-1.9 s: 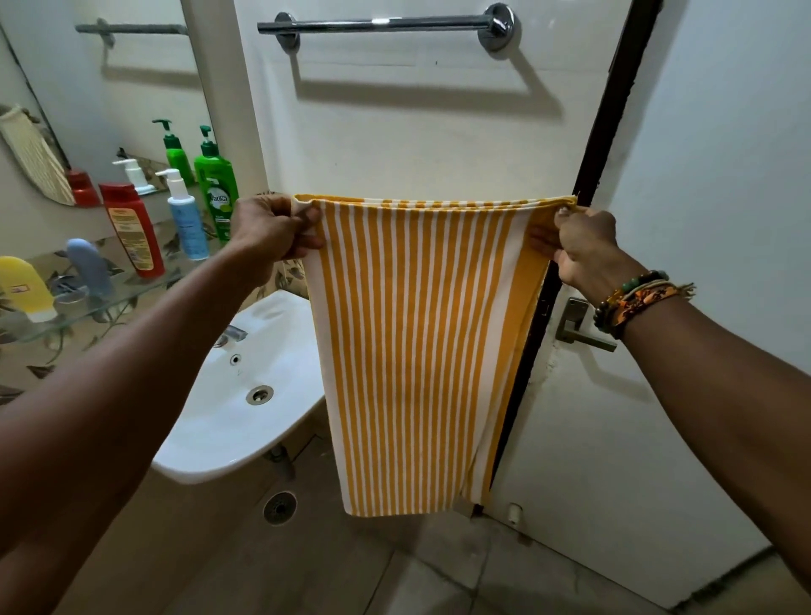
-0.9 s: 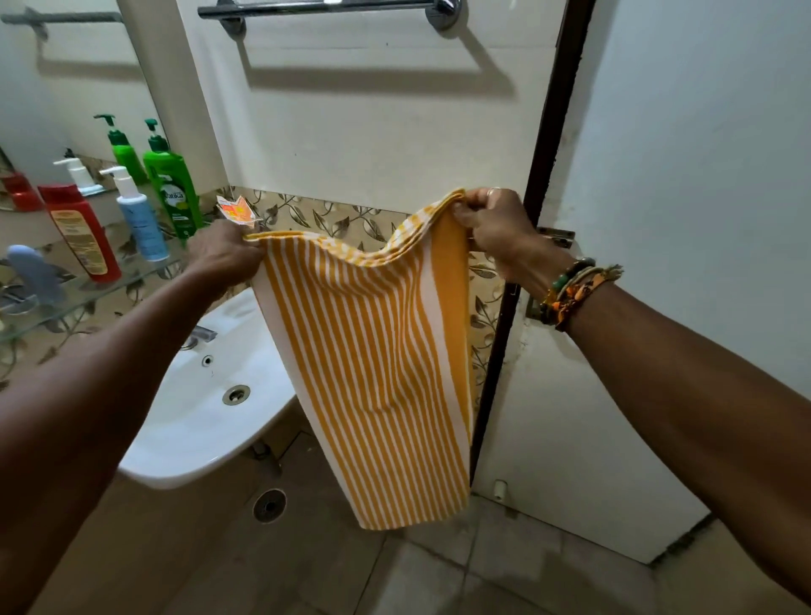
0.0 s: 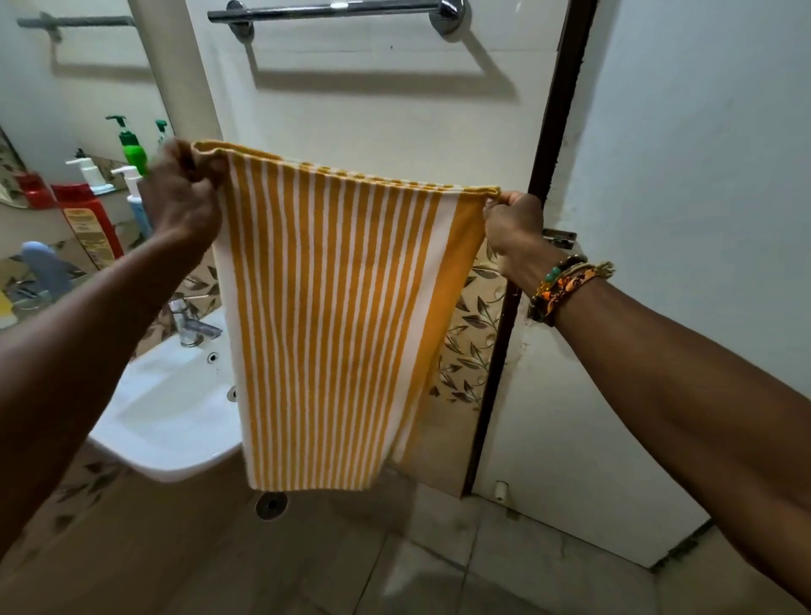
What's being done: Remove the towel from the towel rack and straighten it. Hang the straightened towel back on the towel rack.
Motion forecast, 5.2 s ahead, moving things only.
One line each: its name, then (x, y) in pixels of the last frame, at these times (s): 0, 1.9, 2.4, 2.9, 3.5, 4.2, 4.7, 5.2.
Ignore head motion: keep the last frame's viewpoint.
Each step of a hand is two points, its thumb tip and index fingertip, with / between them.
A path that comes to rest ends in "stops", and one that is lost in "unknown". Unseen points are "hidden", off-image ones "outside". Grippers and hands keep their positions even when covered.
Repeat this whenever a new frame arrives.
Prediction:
yellow and white striped towel: (332, 317) (328, 89) (320, 86) (314, 83) (316, 115) (323, 135) (308, 121) (299, 120)
left hand: (213, 156)/(206, 156) outside unknown
right hand: (491, 198)/(482, 197) outside unknown

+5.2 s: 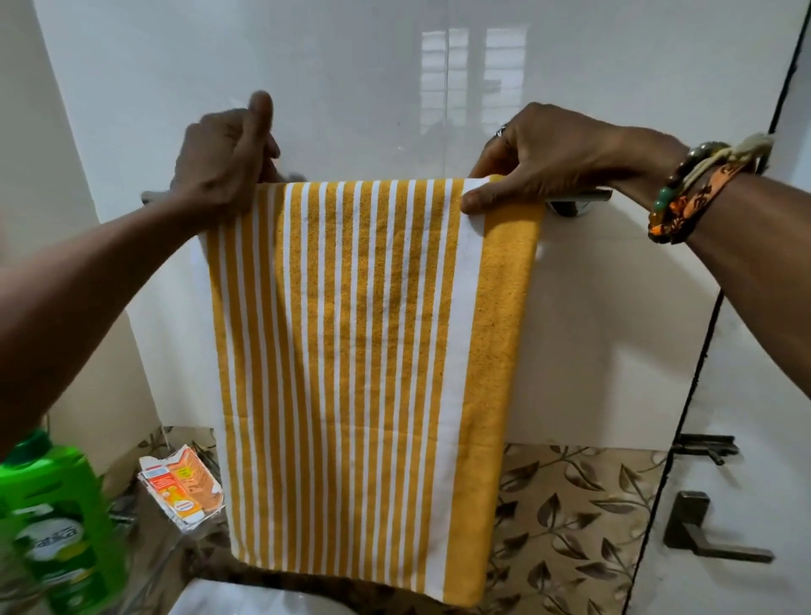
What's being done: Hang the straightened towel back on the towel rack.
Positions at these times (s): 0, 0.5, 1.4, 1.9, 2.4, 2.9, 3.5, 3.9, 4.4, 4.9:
yellow and white striped towel: (361, 374) (360, 365) (370, 363) (378, 371) (374, 370) (377, 369) (374, 383) (373, 385) (361, 388) (386, 377)
left hand: (265, 88)/(275, 160) (279, 236)/(222, 157) (335, 214)/(288, 189) (350, 188)/(295, 220) (352, 184)/(295, 222) (310, 204)/(263, 157) (260, 250)/(198, 243) (245, 261)/(238, 254) (229, 218)/(236, 230) (239, 157)/(219, 178)
right hand: (462, 205)/(467, 194) (454, 242)/(482, 137) (405, 229)/(466, 183) (411, 153)/(458, 205) (412, 156)/(454, 209) (435, 182)/(474, 157) (487, 237)/(540, 212) (499, 250)/(506, 245) (491, 253)/(490, 245) (516, 160)/(556, 161)

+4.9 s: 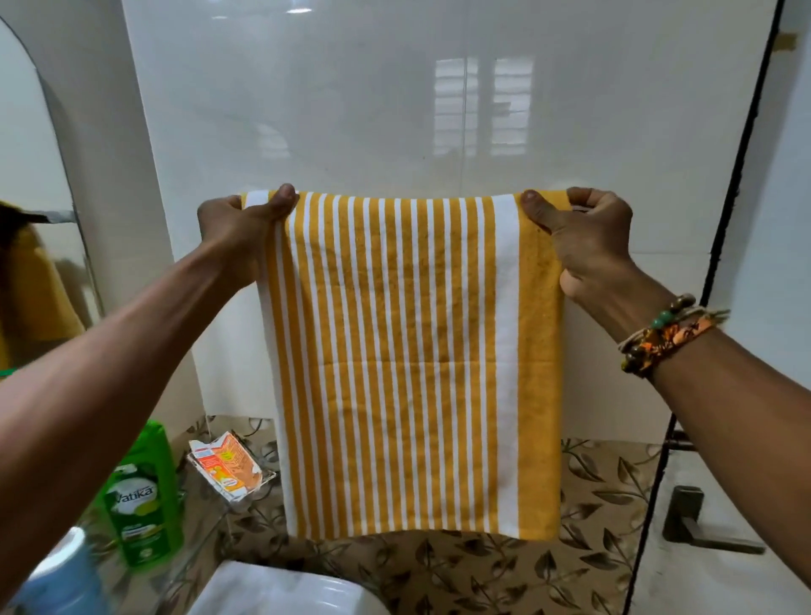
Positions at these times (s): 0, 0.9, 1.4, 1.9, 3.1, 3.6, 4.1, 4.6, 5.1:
yellow and white striped towel: (416, 361) (406, 347) (401, 365) (402, 349) (394, 336) (406, 337) (404, 339) (397, 336) (399, 331)
left hand: (300, 185)/(280, 201) (298, 235)/(255, 240) (302, 302)/(297, 295) (282, 242)/(285, 241) (263, 209)/(269, 235) (273, 215)/(279, 232) (284, 250)/(292, 260) (305, 352)/(303, 356) (311, 389)/(299, 379)
right hand: (521, 189)/(554, 190) (509, 222)/(545, 226) (500, 313)/(507, 302) (521, 243)/(523, 242) (516, 233)/(514, 232) (524, 235)/(526, 231) (506, 278)/(514, 273) (502, 357)/(509, 351) (495, 403)/(500, 397)

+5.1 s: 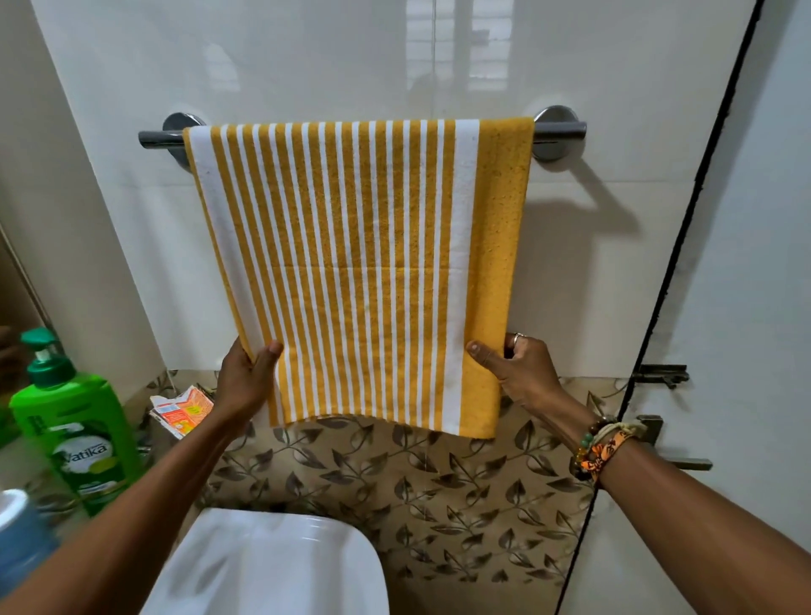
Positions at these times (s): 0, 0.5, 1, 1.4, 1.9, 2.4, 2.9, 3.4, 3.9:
yellow and white striped towel: (367, 273) (367, 272) (392, 275) (410, 271) (417, 272) (419, 264) (420, 262) (428, 263) (417, 266)
left hand: (276, 338)/(264, 328) (400, 373)/(360, 337) (531, 400)/(456, 350) (474, 395)/(447, 363) (494, 379)/(462, 362) (436, 410)/(430, 398) (453, 377)/(444, 364) (419, 404)/(414, 380) (445, 394)/(451, 387)
right hand: (469, 343)/(474, 338) (506, 356)/(496, 341) (494, 346)/(482, 347) (503, 363)/(496, 344) (494, 352)/(487, 351) (494, 345)/(501, 342) (494, 358)/(499, 344) (486, 338)/(486, 329) (479, 334)/(476, 351)

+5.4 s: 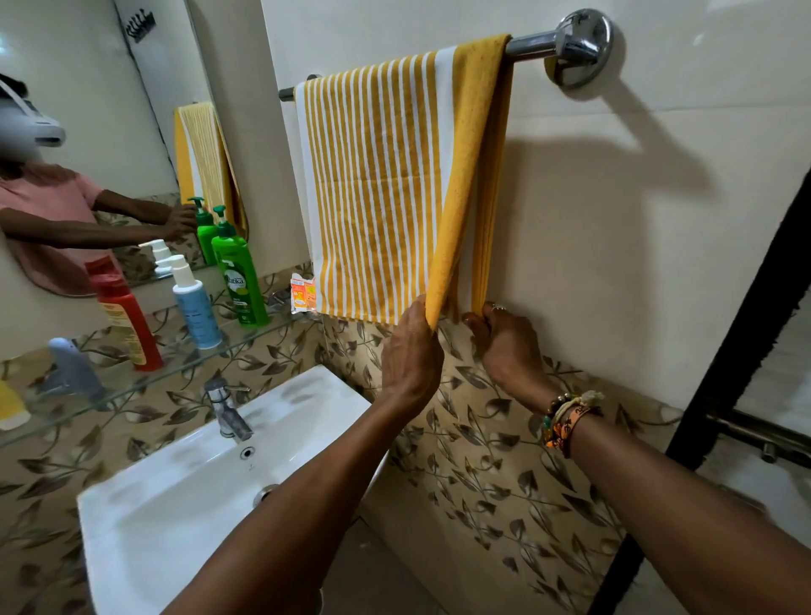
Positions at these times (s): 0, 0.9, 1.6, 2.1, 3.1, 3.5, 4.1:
yellow and white striped towel: (399, 188) (404, 185) (408, 188) (417, 195) (425, 192) (424, 188) (423, 185)
left hand: (425, 327)/(419, 297) (453, 336)/(449, 331) (474, 368)/(462, 324) (327, 247)/(297, 241) (329, 254)/(347, 233) (337, 241)/(339, 239) (336, 247)/(338, 270)
right hand: (470, 312)/(476, 335) (473, 330)/(483, 315) (451, 331)/(475, 340) (474, 318)/(490, 345) (477, 317)/(485, 342) (473, 317)/(476, 340) (470, 311)/(481, 338)

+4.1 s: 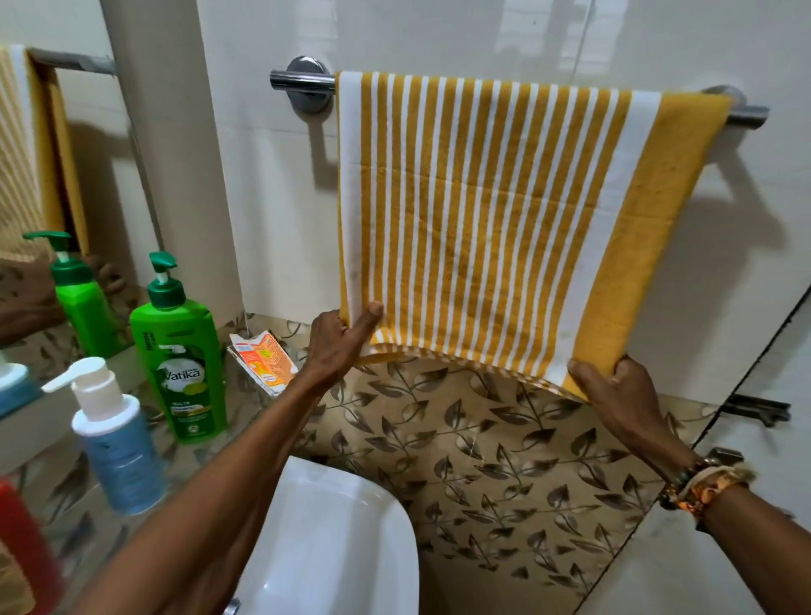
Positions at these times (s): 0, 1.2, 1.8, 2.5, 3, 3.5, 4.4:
yellow and white striped towel: (501, 226) (499, 228) (491, 237) (485, 229) (481, 235) (481, 228) (484, 225)
left hand: (376, 303)/(372, 331) (388, 292)/(323, 250) (479, 121)/(463, 67) (439, 121)/(397, 70) (364, 151)/(360, 176) (371, 265)/(361, 265) (363, 326)/(342, 318)
right hand: (573, 360)/(591, 386) (608, 325)/(676, 320) (545, 162)/(558, 114) (622, 142)/(689, 86) (655, 185)/(643, 199) (595, 304)/(594, 324) (574, 359)/(587, 349)

